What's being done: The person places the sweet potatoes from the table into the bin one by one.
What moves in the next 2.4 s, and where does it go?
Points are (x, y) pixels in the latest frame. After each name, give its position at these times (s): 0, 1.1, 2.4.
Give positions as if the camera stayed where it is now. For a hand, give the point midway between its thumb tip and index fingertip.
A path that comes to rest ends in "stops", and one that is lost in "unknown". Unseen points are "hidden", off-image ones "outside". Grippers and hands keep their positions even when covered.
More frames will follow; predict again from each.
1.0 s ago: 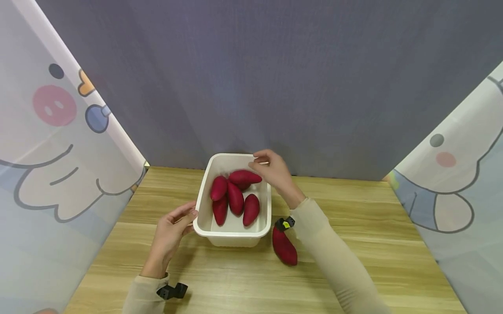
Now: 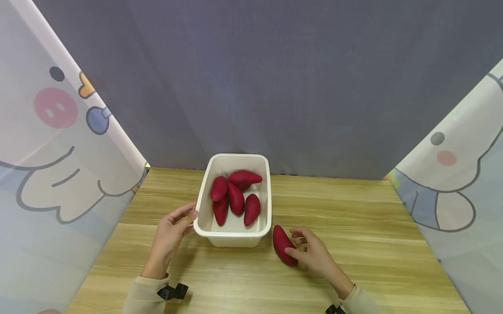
red sweet potato: (284, 245) (287, 241) (259, 154)
right hand: (287, 245) (293, 245) (265, 153)

